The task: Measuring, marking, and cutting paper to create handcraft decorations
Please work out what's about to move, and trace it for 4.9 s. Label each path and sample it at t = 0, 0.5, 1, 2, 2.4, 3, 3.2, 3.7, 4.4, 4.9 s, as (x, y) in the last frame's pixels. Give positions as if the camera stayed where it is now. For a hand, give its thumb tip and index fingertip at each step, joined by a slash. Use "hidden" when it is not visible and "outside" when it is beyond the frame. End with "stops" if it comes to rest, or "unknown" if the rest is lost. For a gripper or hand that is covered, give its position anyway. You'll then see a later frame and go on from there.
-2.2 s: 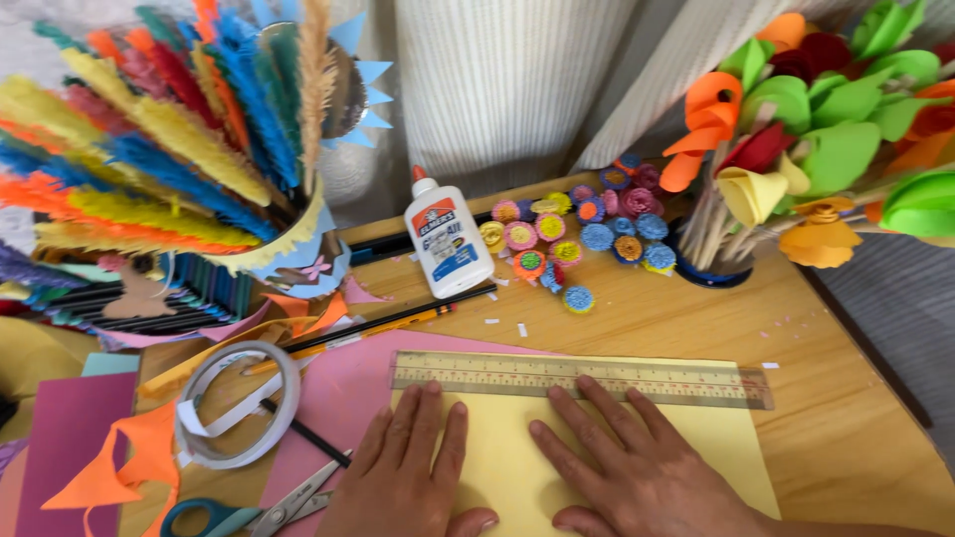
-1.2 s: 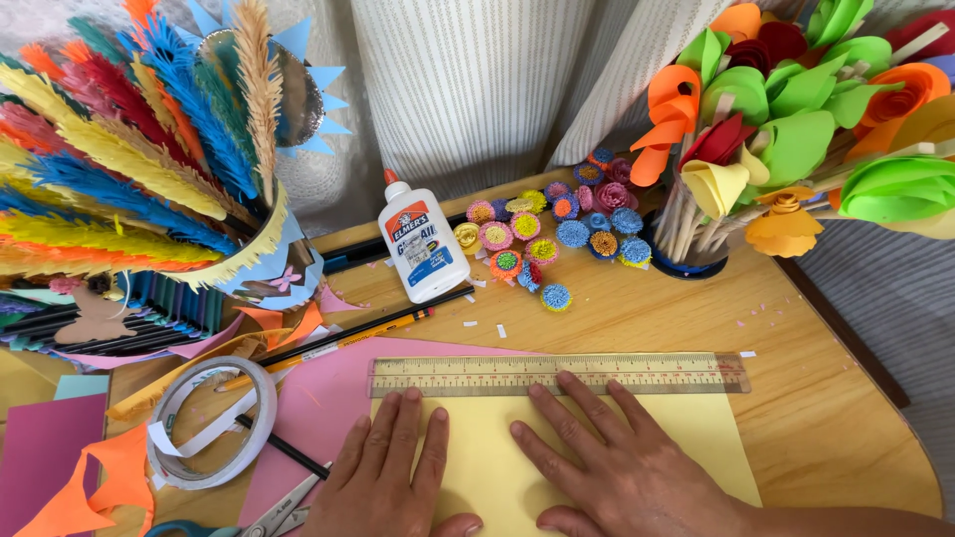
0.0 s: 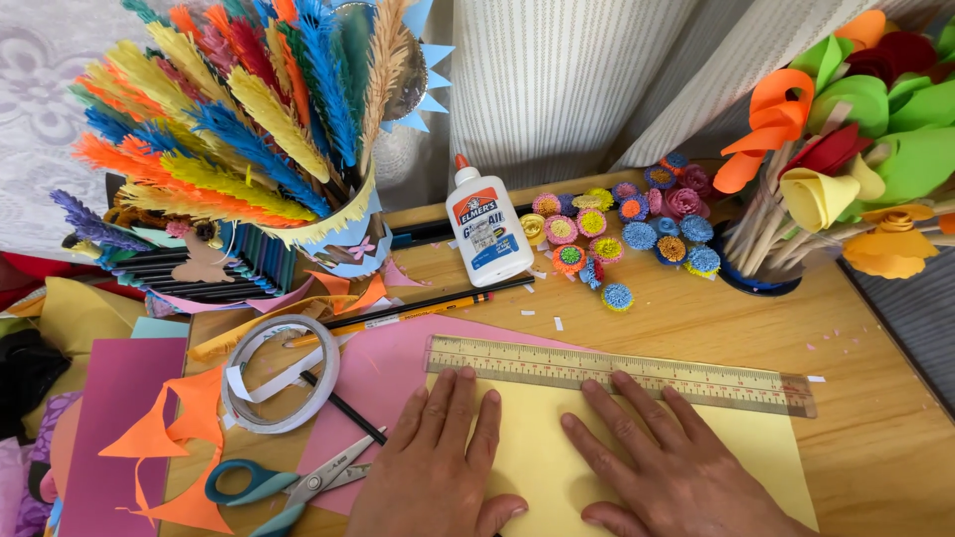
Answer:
clear plastic ruler: (615, 376) (619, 374) (618, 376) (591, 368) (595, 372) (617, 379) (632, 380) (503, 359) (521, 362) (523, 362)
yellow pencil with red eraser: (410, 312) (410, 312) (410, 312) (410, 312) (464, 299) (519, 300) (589, 331) (731, 376) (734, 384) (741, 391)
left hand: (528, 499)/(491, 396) (529, 499)/(492, 394) (526, 500)/(494, 398) (510, 425)/(488, 380) (408, 314)/(417, 325) (467, 331)/(482, 312) (609, 351)/(643, 258) (785, 389)/(741, 375) (770, 396)/(790, 405) (776, 403)/(794, 409)
right hand: (584, 510)/(567, 424) (585, 507)/(567, 422) (584, 512)/(567, 425) (641, 378)/(585, 378) (643, 380)/(586, 380) (635, 377)/(593, 373) (637, 376)/(597, 375) (629, 369)/(591, 273) (651, 372)/(587, 274) (640, 364)/(589, 274)

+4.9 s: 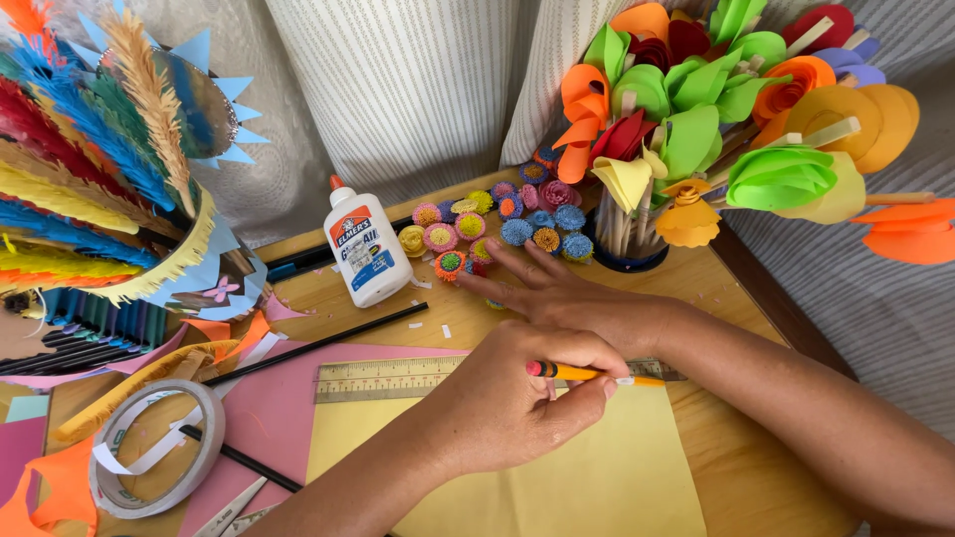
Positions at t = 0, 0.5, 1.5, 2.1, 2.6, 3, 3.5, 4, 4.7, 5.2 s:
clear plastic ruler: (400, 379) (382, 380) (487, 387) (484, 390) (464, 425) (470, 461) (513, 488) (509, 504) outside outside
yellow paper sheet: (516, 480) (516, 480) (516, 480) (516, 480) (516, 480) (516, 480) (498, 447) (503, 449) (369, 317) (414, 275)
yellow pencil with red eraser: (591, 374) (548, 374) (159, 412) (111, 432) (81, 404) (298, 357) (212, 397) stops
teal-handled scissors: (224, 519) (224, 519) (224, 519) (224, 519) (224, 519) (224, 519) (224, 519) (224, 519) (224, 519) outside
left hand: (610, 383)/(628, 385) (568, 380)/(583, 390) (227, 389)/(247, 405) (178, 401)/(209, 410) (237, 358)/(178, 391) (312, 326)/(331, 314) (406, 425)/(401, 362) (430, 398)/(434, 358) (84, 463)/(119, 454) outside
right hand: (518, 360)/(456, 280) (543, 373)/(460, 281) (524, 374)/(480, 383) (525, 372)/(480, 385) (522, 421)/(475, 416) (536, 493)/(491, 440) (579, 534)/(518, 527) (571, 536)/outside outside/(400, 428) (488, 367)/(467, 293)

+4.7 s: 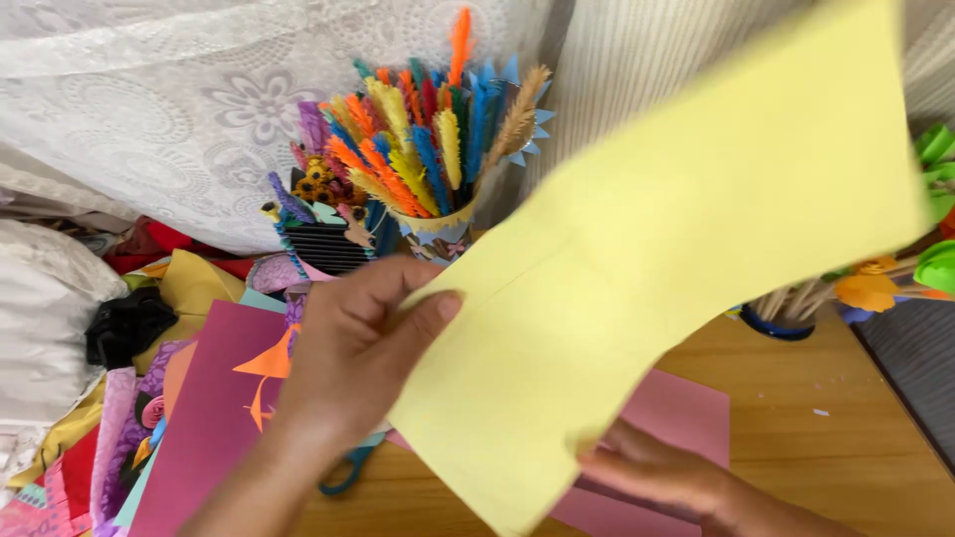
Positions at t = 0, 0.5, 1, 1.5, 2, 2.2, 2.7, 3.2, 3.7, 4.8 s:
yellow paper sheet: (634, 268) (626, 266) (692, 232) (739, 197) (795, 213) (792, 224) (793, 194) (802, 193) stops
teal-handled scissors: (349, 465) (381, 426) (378, 434) (466, 390) (577, 375) (581, 379) (595, 385) (588, 378) stops
left hand: (455, 298)/(465, 302) (354, 449)/(356, 441) (340, 468)/(344, 446) (470, 453)/(478, 400) (580, 441)/(577, 363) (571, 447)/(574, 379) (595, 457)/(591, 404) (589, 451)/(586, 396) stops
right hand: (582, 460)/(552, 388) (653, 354)/(656, 292) (690, 322)/(713, 256) (714, 313)/(754, 241) (774, 309)/(873, 225) (767, 299)/(855, 213) (746, 308)/(856, 214) (745, 311)/(859, 219) (745, 313)/(862, 221) (747, 317)/(867, 222)

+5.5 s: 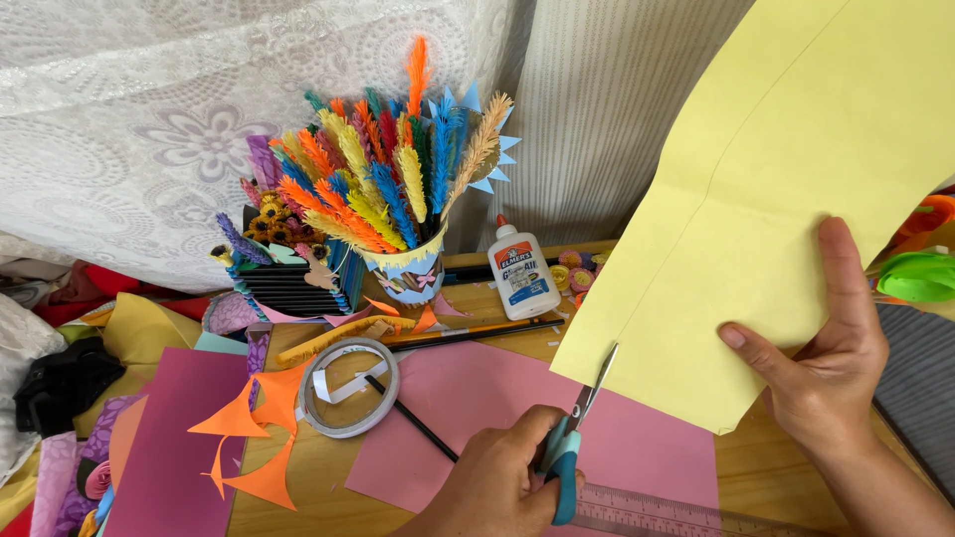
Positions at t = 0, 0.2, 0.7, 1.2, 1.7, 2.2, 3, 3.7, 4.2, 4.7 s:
yellow paper sheet: (770, 209) (764, 207) (731, 220) (736, 221) (704, 242) (708, 240) (715, 264) (713, 279) (687, 294) (678, 302)
teal-handled scissors: (573, 419) (574, 419) (576, 419) (575, 422) (579, 425) (575, 436) (585, 405) (584, 409) (584, 397) (583, 397)
left hand: (577, 481)/(575, 441) (574, 480)/(574, 435) (583, 483)/(575, 426) (575, 478)/(581, 431) (584, 484)/(565, 459) (581, 475)/(563, 466) (563, 485)/(569, 427) (563, 486)/(575, 461) (567, 482)/(569, 454) (549, 477)/(569, 457)
right hand: (732, 331)/(838, 232) (729, 333)/(828, 231) (710, 345)/(791, 242) (713, 343)/(797, 240) (696, 359)/(766, 252) (698, 357)/(771, 251) (723, 378)/(764, 274) (721, 372)/(764, 271) (709, 390)/(744, 287) (705, 389)/(740, 284)

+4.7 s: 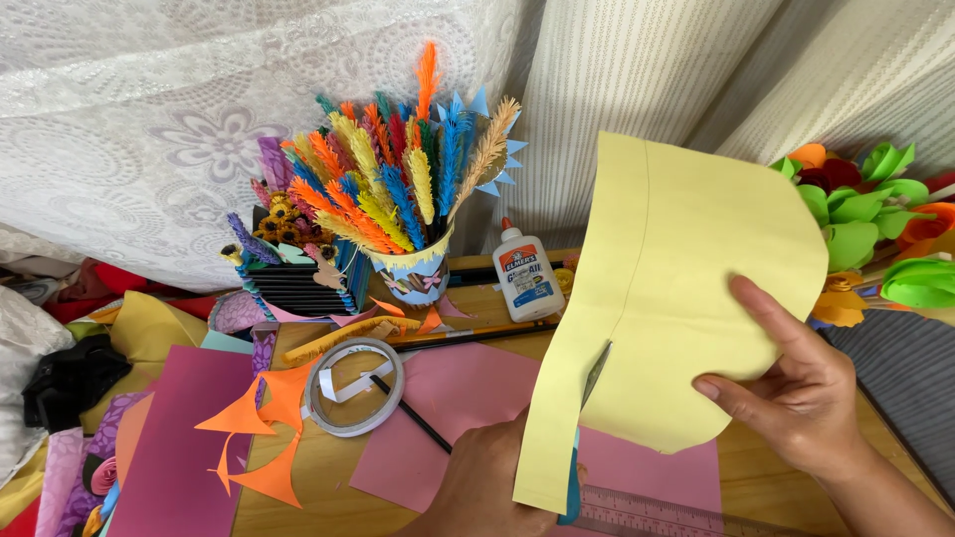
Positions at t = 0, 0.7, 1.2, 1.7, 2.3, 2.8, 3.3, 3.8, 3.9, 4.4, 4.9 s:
yellow paper sheet: (680, 306) (703, 303) (703, 301) (706, 303) (695, 317) (698, 313) (700, 312) (688, 320) (688, 319) (685, 319) (666, 328)
left hand: (550, 479)/(571, 459) (556, 485)/(563, 454) (554, 483)/(566, 457) (561, 483)/(568, 437) (558, 472)/(558, 455) (554, 475)/(561, 442) (558, 488)/(559, 451) (551, 481)/(558, 459) (551, 480)/(557, 458) (555, 473)/(562, 449) (551, 483)/(556, 448)
right hand: (707, 393)/(742, 289) (736, 365)/(757, 308) (715, 388)/(744, 291) (717, 387)/(749, 293) (710, 395)/(735, 314) (708, 389)/(741, 312) (708, 395)/(742, 318) (694, 402)/(728, 322) (696, 404)/(731, 324) (707, 400)/(735, 319) (679, 408)/(706, 328)

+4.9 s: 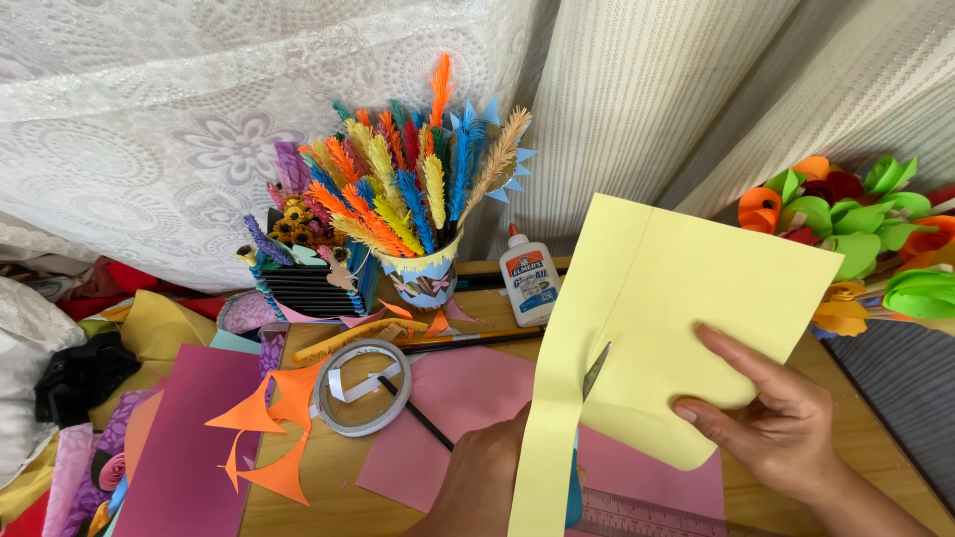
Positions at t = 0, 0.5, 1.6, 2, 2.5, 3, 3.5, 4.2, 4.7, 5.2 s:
yellow paper sheet: (671, 336) (676, 335) (662, 333) (661, 333) (664, 380) (635, 406) (639, 416) (639, 428) (639, 444) (639, 452)
teal-handled scissors: (586, 391) (589, 382) (585, 380) (584, 380) (583, 381) (585, 391) (597, 399) (600, 404) (616, 407) (615, 403)
left hand: (556, 487)/(561, 452) (556, 479)/(565, 452) (558, 469)/(565, 445) (558, 468)/(566, 432) (527, 445)/(553, 390) (543, 453)/(559, 376) (539, 445)/(564, 410) (542, 448)/(545, 432) (544, 462)/(584, 398) (543, 451)/(576, 380)
right hand: (684, 415)/(711, 336) (685, 413)/(717, 334) (676, 415)/(704, 343) (674, 415)/(703, 342) (765, 403)/(752, 332) (674, 386)/(670, 333) (680, 399)/(679, 342) (682, 411)/(682, 349) (679, 411)/(675, 363) (679, 406)/(677, 360)

